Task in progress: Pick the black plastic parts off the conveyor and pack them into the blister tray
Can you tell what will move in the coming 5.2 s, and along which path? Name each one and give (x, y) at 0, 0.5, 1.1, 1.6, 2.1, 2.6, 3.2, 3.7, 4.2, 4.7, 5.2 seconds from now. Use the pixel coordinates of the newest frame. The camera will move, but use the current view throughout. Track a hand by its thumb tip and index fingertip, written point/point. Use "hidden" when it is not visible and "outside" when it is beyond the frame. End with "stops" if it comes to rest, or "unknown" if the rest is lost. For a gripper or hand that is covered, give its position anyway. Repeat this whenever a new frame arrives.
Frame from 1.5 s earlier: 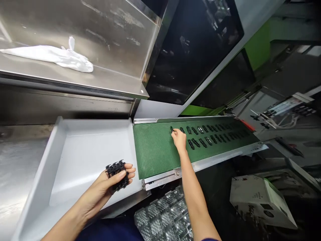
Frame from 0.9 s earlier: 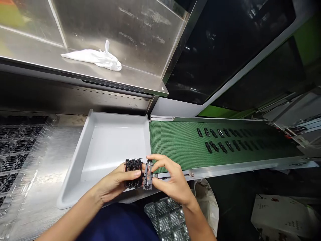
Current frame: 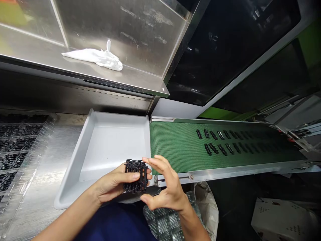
stack of black plastic parts: (135, 176) (137, 170) (140, 173) (134, 185) (105, 213) outside hidden outside outside hidden hidden
black plastic part: (208, 149) (208, 149) (165, 175) (148, 188) hidden hidden hidden hidden hidden hidden hidden
left hand: (141, 176)/(148, 169) (148, 170)/(148, 165) (151, 174)/(153, 170) (146, 183)/(147, 177) (110, 209)/(121, 192) outside unknown
right hand: (139, 198)/(149, 159) (164, 155)/(166, 143) (171, 174)/(155, 176) (144, 206)/(142, 171) (118, 235)/(114, 185) outside unknown

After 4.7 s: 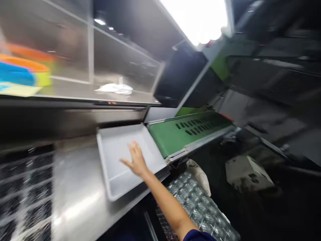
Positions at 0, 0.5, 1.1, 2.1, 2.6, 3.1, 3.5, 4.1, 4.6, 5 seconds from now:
stack of black plastic parts: hidden (191, 128) (168, 129) (167, 142) (168, 140) (167, 134) (169, 133) (175, 138) stops
black plastic part: (182, 125) (182, 125) (181, 124) (166, 144) hidden hidden hidden hidden hidden hidden
black plastic part: (186, 124) (186, 124) (186, 124) (186, 124) (186, 124) (183, 122) (169, 137) (173, 142) hidden hidden
black plastic part: hidden hidden (194, 131) (194, 131) (194, 131) (194, 131) (194, 131) (194, 131) (192, 131) (178, 141)
right hand: (122, 160)/(129, 144) (190, 130)/(189, 130) (181, 123)/(181, 123) (168, 151)/(168, 138) (169, 146)/(168, 132) (182, 118)/(182, 119) (175, 135)/(171, 133) (176, 145)/(177, 129) (189, 126)/(188, 126) (186, 131)/(183, 132)

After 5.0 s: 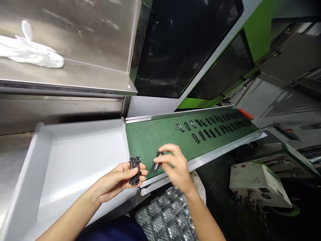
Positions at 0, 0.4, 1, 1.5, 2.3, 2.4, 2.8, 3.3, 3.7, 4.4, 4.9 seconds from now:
stack of black plastic parts: (134, 171) (125, 179) (127, 184) (122, 182) (128, 170) (128, 170) (126, 162) (123, 177) (126, 176) (128, 179) (124, 186)
black plastic part: (157, 161) (139, 176) (140, 178) (141, 176) hidden hidden hidden hidden hidden hidden hidden
black plastic part: (181, 127) (181, 127) (181, 127) (181, 127) (181, 127) (176, 128) (145, 145) (127, 178) hidden hidden hidden
black plastic part: (196, 138) (196, 138) (196, 138) (196, 138) (196, 138) (196, 138) (196, 138) (196, 138) (196, 138) (140, 185) (133, 189)
left hand: (141, 170)/(144, 169) (134, 181)/(137, 173) (137, 188)/(140, 177) (132, 185)/(136, 179) (135, 169)/(139, 166) (134, 166)/(139, 164) (133, 160)/(137, 156) (131, 176)/(136, 174) (137, 174)/(141, 169) (139, 179)/(144, 174) (135, 185)/(139, 180)
right hand: (165, 155)/(157, 157) (135, 199)/(132, 175) (136, 195)/(141, 165) (123, 210)/(153, 154) (162, 134)/(164, 128) (173, 127)/(174, 125) (150, 146)/(151, 136) (127, 196)/(131, 161) (141, 176)/(142, 148) (150, 177)/(142, 177) (129, 210)/(132, 170)

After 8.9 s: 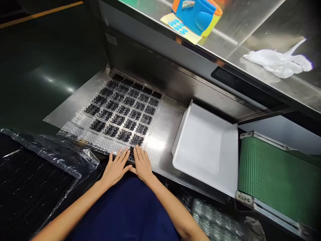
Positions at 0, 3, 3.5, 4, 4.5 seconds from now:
stack of black plastic parts: hidden (201, 178) (229, 182) (294, 195) hidden
left hand: (132, 165)/(132, 151) (208, 182)/(206, 176) (236, 181)/(229, 174) (318, 206)/(294, 192) unknown

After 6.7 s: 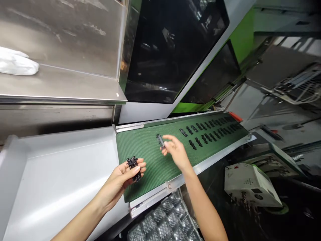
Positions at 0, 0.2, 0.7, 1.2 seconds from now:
stack of black plastic parts: (134, 169) (134, 176) (132, 199) (137, 195)
black plastic part: (160, 141) (140, 172) (138, 198) (142, 194)
right hand: (164, 142)/(162, 138) (144, 175)/(139, 167) (132, 227)/(141, 173) (135, 223)/(146, 168)

